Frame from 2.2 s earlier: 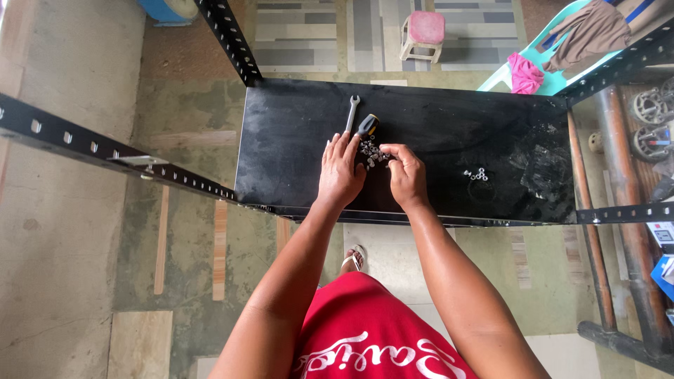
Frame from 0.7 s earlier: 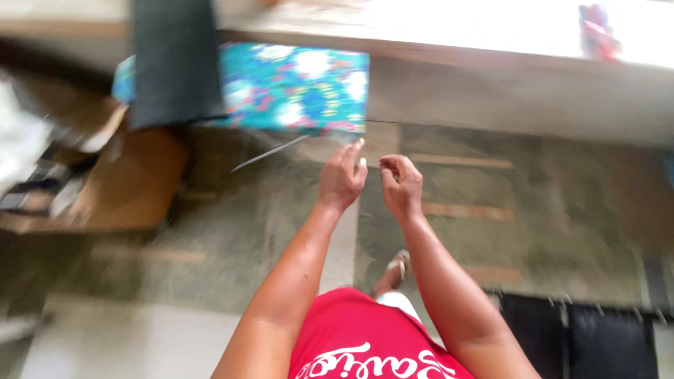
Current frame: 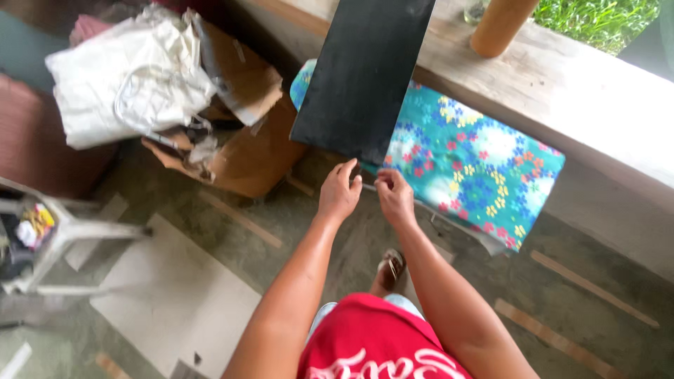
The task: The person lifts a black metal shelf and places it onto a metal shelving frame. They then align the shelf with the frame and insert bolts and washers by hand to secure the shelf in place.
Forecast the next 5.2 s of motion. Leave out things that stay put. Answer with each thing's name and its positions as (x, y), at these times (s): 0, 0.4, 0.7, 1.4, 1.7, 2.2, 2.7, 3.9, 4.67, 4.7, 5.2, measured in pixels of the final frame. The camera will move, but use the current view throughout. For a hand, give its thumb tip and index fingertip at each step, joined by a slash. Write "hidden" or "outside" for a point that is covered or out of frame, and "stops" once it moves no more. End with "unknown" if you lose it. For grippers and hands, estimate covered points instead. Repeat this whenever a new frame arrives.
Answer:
black metal shelf panel: (363, 68) (362, 38) (386, 32) (399, 63) (423, 72) (557, 183) outside hidden hidden hidden hidden
left hand: (358, 177)/(354, 159) (336, 122)/(336, 107) (344, 110)/(345, 96) (368, 54)/(379, 64) (383, 94)/(393, 98) (481, 204)/(499, 208) outside unknown
right hand: (379, 180)/(381, 172) (346, 138)/(345, 143) (368, 130)/(363, 138) (419, 174)/(416, 178) (434, 223)/(434, 223) outside outside unknown

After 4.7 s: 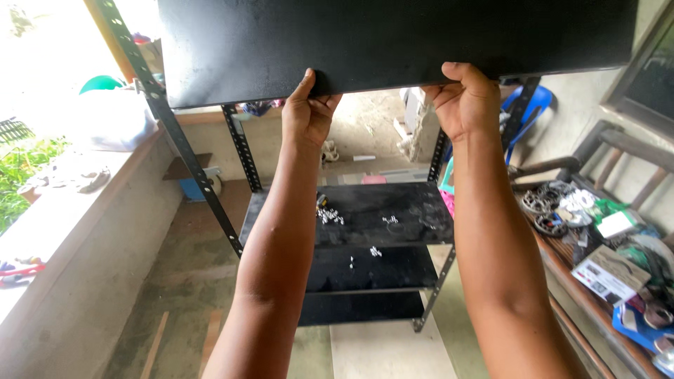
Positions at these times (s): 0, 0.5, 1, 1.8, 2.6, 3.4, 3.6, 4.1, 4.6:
black metal shelf panel: (398, 40) (370, 38) (351, 53) (379, 49) (399, 49) (390, 42) (381, 37) (366, 48) (364, 59)
left hand: (309, 69)/(318, 70) (311, 72)/(319, 72) (333, 84)/(325, 83) (327, 48)/(318, 46) (340, 46)/(325, 43) (326, 93)/(319, 82) (290, 119)/(277, 107) (201, 137)/(169, 118) (191, 165)/(170, 154)
right hand: (449, 67)/(448, 44) (429, 57)/(425, 47) (440, 89)/(438, 80) (460, 59)/(454, 46) (464, 70)/(458, 59) (429, 48)/(423, 33) (446, 40)/(438, 27) (446, 51)/(436, 35) (434, 61)/(424, 51)

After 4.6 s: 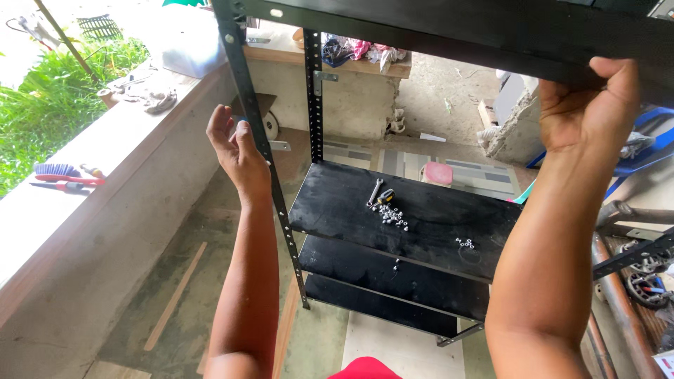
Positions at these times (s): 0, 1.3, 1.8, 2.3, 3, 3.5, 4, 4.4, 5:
black metal shelf panel: (490, 32) (473, 32) (484, 25) (455, 46) (440, 67) (436, 68) (449, 54) (447, 56) (442, 66)
left hand: (242, 125)/(222, 108) (282, 70)/(253, 10) (281, 58)/(265, 15) (288, 64)/(270, 15) (254, 75)/(277, 69) (264, 45)/(282, 27) (287, 38)/(299, 37) (319, 57)/(319, 26) (265, 55)/(272, 38)
right hand: (603, 55)/(588, 35) (515, 42)/(515, 23) (529, 29)/(534, 12) (512, 62)/(512, 43) (475, 108)/(480, 92) (465, 112)/(468, 101) (464, 84)/(462, 66) (437, 86)/(451, 70) (420, 97)/(446, 73)

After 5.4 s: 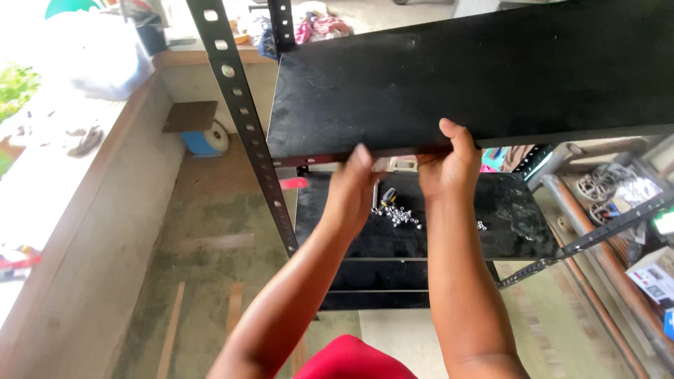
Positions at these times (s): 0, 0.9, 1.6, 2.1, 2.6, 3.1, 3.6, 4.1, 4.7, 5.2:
black metal shelf panel: (474, 82) (469, 97) (469, 117) (485, 112) (484, 116) (467, 119) (438, 130) (442, 133) (445, 133) (446, 136)
left hand: (367, 151)/(375, 137) (353, 133)/(358, 136) (346, 142)/(347, 147) (351, 137)/(354, 139) (346, 138)/(349, 137) (349, 145)/(350, 149) (355, 153)/(358, 157) (350, 154)/(358, 152) (349, 148)/(353, 148) (348, 144)/(355, 142)
right hand: (444, 127)/(456, 103) (538, 122)/(522, 108) (509, 151)/(497, 144) (516, 144)/(501, 139) (517, 147)/(503, 143) (429, 212)/(428, 207) (416, 204)/(417, 204) (370, 168)/(371, 168) (392, 171)/(389, 174) (406, 158)/(392, 150)

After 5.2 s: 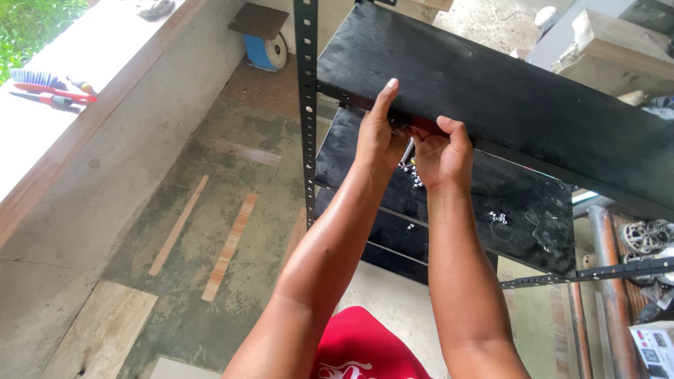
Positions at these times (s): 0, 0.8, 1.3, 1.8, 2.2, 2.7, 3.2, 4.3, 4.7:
black metal shelf panel: (495, 107) (478, 103) (476, 77) (475, 91) stops
left hand: (390, 84)/(399, 87) (325, 108)/(306, 89) (326, 110)/(310, 88) (327, 103)/(306, 80) (327, 91)/(310, 88) (324, 99)/(310, 76) (320, 107)/(311, 74) (308, 202)/(313, 203) (310, 175)/(307, 171)
right hand: (444, 117)/(433, 107) (459, 107)/(449, 96) (462, 103)/(457, 91) (459, 102)/(453, 96) (465, 95)/(458, 88) (453, 105)/(447, 97) (450, 106)/(445, 94) (449, 103)/(443, 95) (446, 102)/(441, 94)

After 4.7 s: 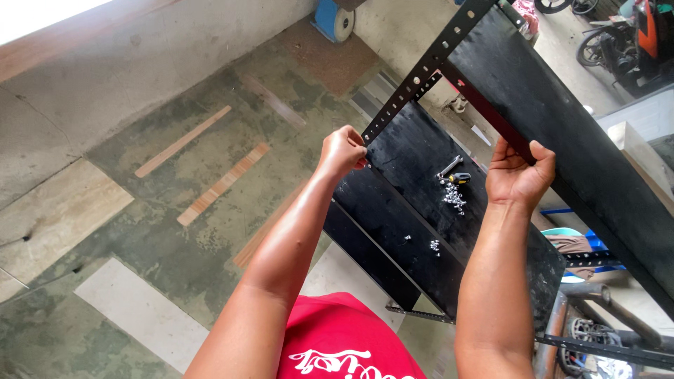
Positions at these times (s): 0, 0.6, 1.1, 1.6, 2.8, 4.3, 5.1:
left hand: (364, 149)/(363, 144) (370, 116)/(369, 115) (415, 81)/(419, 56) (408, 94)/(414, 62) (425, 70)/(425, 64) (432, 67)/(430, 43) (433, 68)/(434, 44)

